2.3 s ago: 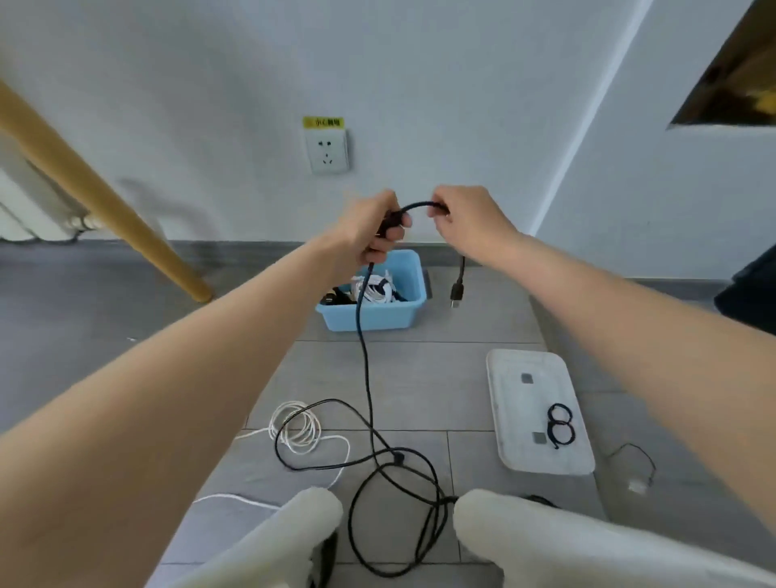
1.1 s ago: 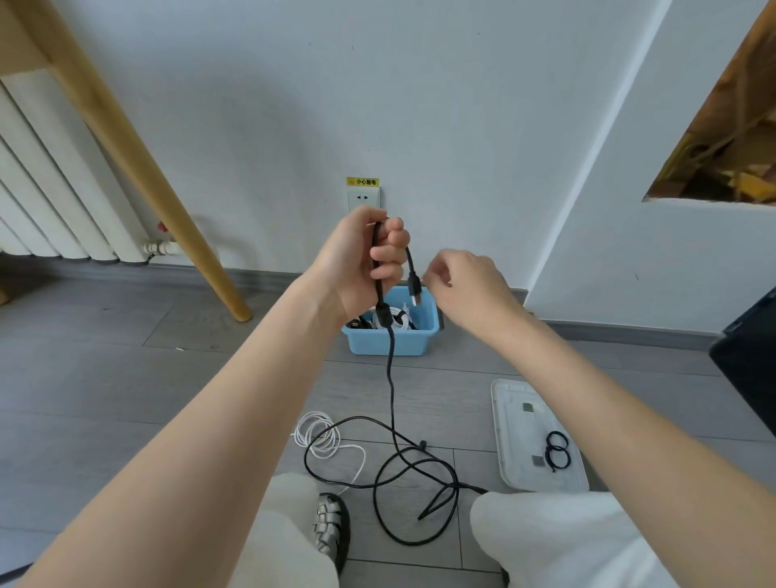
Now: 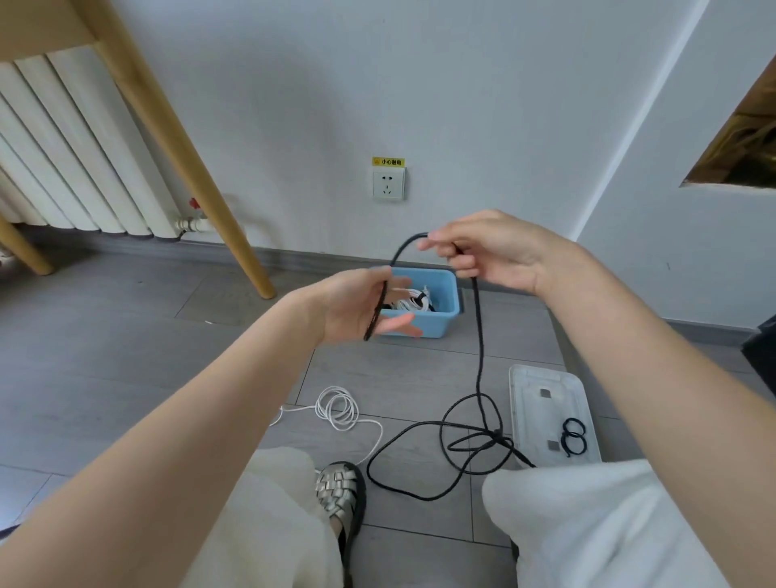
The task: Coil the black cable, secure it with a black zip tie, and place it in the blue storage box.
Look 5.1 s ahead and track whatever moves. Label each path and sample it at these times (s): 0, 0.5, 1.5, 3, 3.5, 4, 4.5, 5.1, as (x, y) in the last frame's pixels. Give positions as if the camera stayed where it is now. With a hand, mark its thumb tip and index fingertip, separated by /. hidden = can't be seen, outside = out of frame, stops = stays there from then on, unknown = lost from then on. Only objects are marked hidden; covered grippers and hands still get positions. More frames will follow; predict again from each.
long black cable: (479, 394) (425, 395) (444, 362) (436, 344) (420, 327) (393, 339) (362, 324) (387, 317)
left hand: (396, 274)/(418, 291) (342, 178)/(372, 169) (321, 225)/(340, 240) (352, 194)/(389, 198) (330, 134)/(372, 125) (396, 137)/(440, 130) (370, 153)/(415, 152) (409, 270)/(435, 309)
right hand: (423, 239)/(419, 248) (394, 280)/(380, 311) (392, 236)/(391, 272) (388, 295)/(403, 330) (437, 359)/(444, 359) (384, 300)/(377, 310) (368, 268)/(370, 279) (420, 294)/(448, 294)

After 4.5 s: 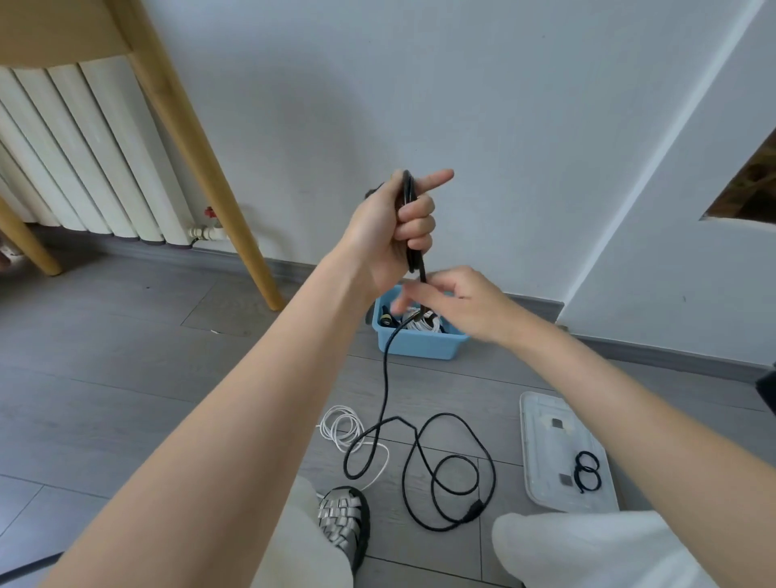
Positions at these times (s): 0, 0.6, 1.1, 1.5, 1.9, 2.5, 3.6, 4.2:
long black cable: (388, 352) (413, 345) (472, 362) (421, 311) (418, 362) (431, 300) (392, 302) (370, 281)
left hand: (407, 177)/(454, 179) (442, 299)/(465, 339) (370, 247)/(386, 265) (461, 235)/(505, 258) (444, 326)/(439, 352) (422, 223)/(461, 243) (378, 239)/(399, 235) (329, 216)/(349, 207)
right hand: (397, 294)/(397, 304) (447, 322)/(477, 324) (421, 275)/(425, 302) (407, 351)/(467, 378) (447, 319)/(454, 338) (414, 335)/(407, 364) (447, 288)/(430, 288) (408, 343)/(453, 356)

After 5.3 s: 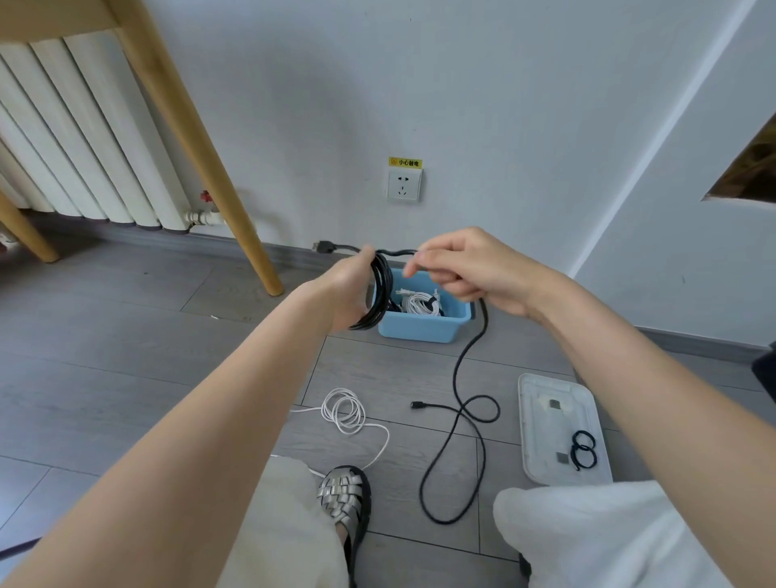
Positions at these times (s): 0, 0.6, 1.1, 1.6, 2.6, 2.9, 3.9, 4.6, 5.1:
long black cable: (381, 297) (398, 280) (404, 338) (384, 273) (399, 315) (378, 259) (401, 313) (426, 345) (384, 292)
left hand: (346, 268)/(364, 285) (428, 222)/(473, 244) (442, 301)/(440, 345) (362, 217)/(396, 223) (411, 263)/(418, 304) (347, 198)/(396, 226) (407, 254)/(425, 293) (481, 294)/(483, 362) (387, 226)/(418, 268)
right hand: (412, 254)/(406, 273) (409, 330)/(472, 323) (437, 287)/(448, 308) (397, 281)/(383, 320) (427, 269)/(424, 285) (404, 266)/(385, 284) (432, 264)/(432, 276) (480, 325)/(519, 333) (411, 272)/(404, 287)

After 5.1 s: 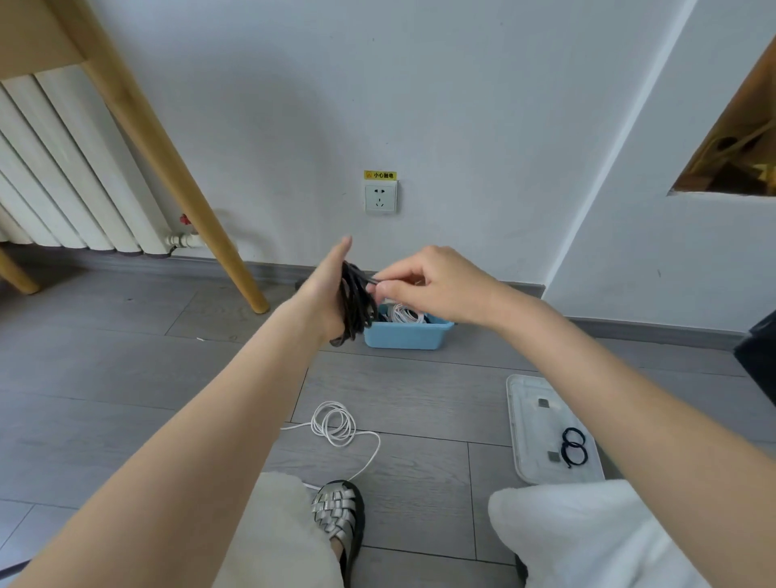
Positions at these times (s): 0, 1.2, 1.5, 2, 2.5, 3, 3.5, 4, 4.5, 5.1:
long black cable: (354, 303) (408, 308) (423, 256) (387, 248) (373, 240) (384, 228) (395, 219) (414, 231) (444, 315) (477, 414)
left hand: (355, 238)/(389, 277) (427, 248)/(421, 282) (417, 210)/(421, 239) (369, 206)/(376, 239) (340, 212)/(355, 238) (353, 216)/(386, 235) (364, 211)/(388, 228) (397, 220)/(400, 239) (468, 274)/(454, 298) (487, 384)/(478, 393)
right hand: (376, 283)/(372, 297) (412, 302)/(407, 296) (432, 255)/(435, 259) (398, 245)/(401, 260) (394, 297)/(398, 221) (397, 230)/(413, 229) (425, 211)/(424, 229) (417, 244)/(403, 254) (445, 306)/(443, 296) (476, 409)/(477, 405)

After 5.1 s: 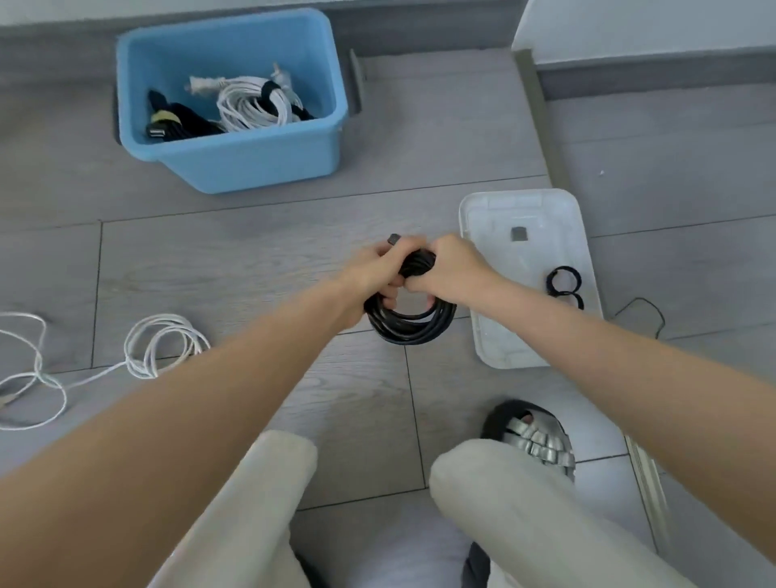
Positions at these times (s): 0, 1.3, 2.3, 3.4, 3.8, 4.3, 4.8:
long black cable: (410, 297) (453, 306) (406, 290) (409, 274) (411, 263) (414, 291) (408, 288)
black cable tie strap: (571, 301) hidden (397, 259) (406, 237) (432, 209) (402, 226) (415, 239)
left hand: (424, 238)/(407, 262) (472, 258)/(466, 274) (396, 244)/(409, 249) (407, 233)/(414, 230) (402, 243)/(402, 237) (413, 270)/(414, 264) (412, 269)/(414, 268)
right hand: (408, 285)/(409, 275) (518, 293)/(512, 297) (391, 241)/(393, 237) (406, 228)/(404, 225) (451, 193)/(445, 196) (397, 230)/(389, 224) (426, 237)/(412, 253)

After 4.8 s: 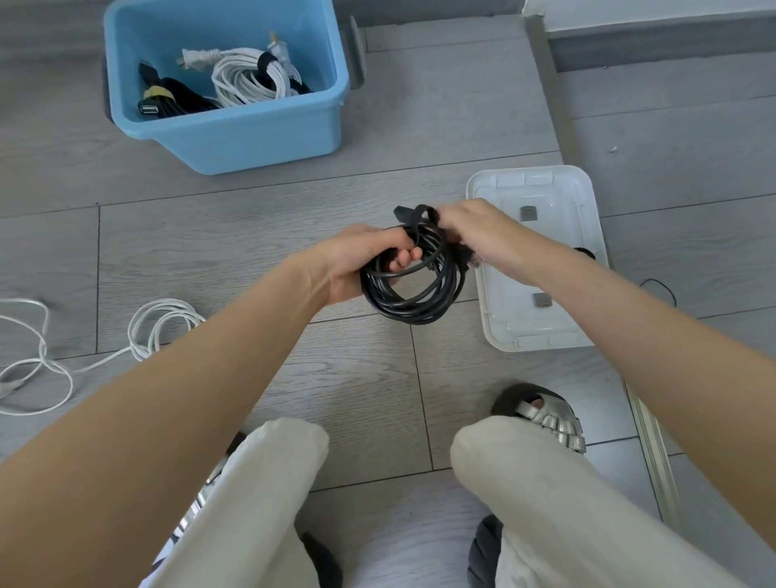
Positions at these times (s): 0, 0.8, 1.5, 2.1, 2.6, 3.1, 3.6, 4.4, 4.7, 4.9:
long black cable: (415, 269) (427, 268) (415, 273) (406, 266) (405, 281) (433, 243) (435, 228) (398, 245) stops
black cable tie strap: (422, 218) (432, 244) (428, 249) (414, 222) (419, 248) (441, 204) (434, 184) (399, 225) (396, 232) (396, 239)
left hand: (419, 250)/(422, 249) (419, 261)/(421, 257) (427, 233)/(429, 240) (412, 211)/(415, 233) (421, 229)/(420, 254) (437, 232)/(436, 214) (433, 216)/(435, 202) (401, 234)/(399, 231) (400, 229)/(388, 227) (397, 229)/(387, 222)
right hand: (434, 216)/(419, 234) (424, 232)/(421, 248) (409, 254)/(418, 250) (395, 239)/(401, 215) (421, 224)/(413, 225) (438, 192)/(428, 192) (424, 213)/(422, 214) (431, 157)/(424, 165) (397, 209)/(384, 185) (401, 216)/(378, 186)

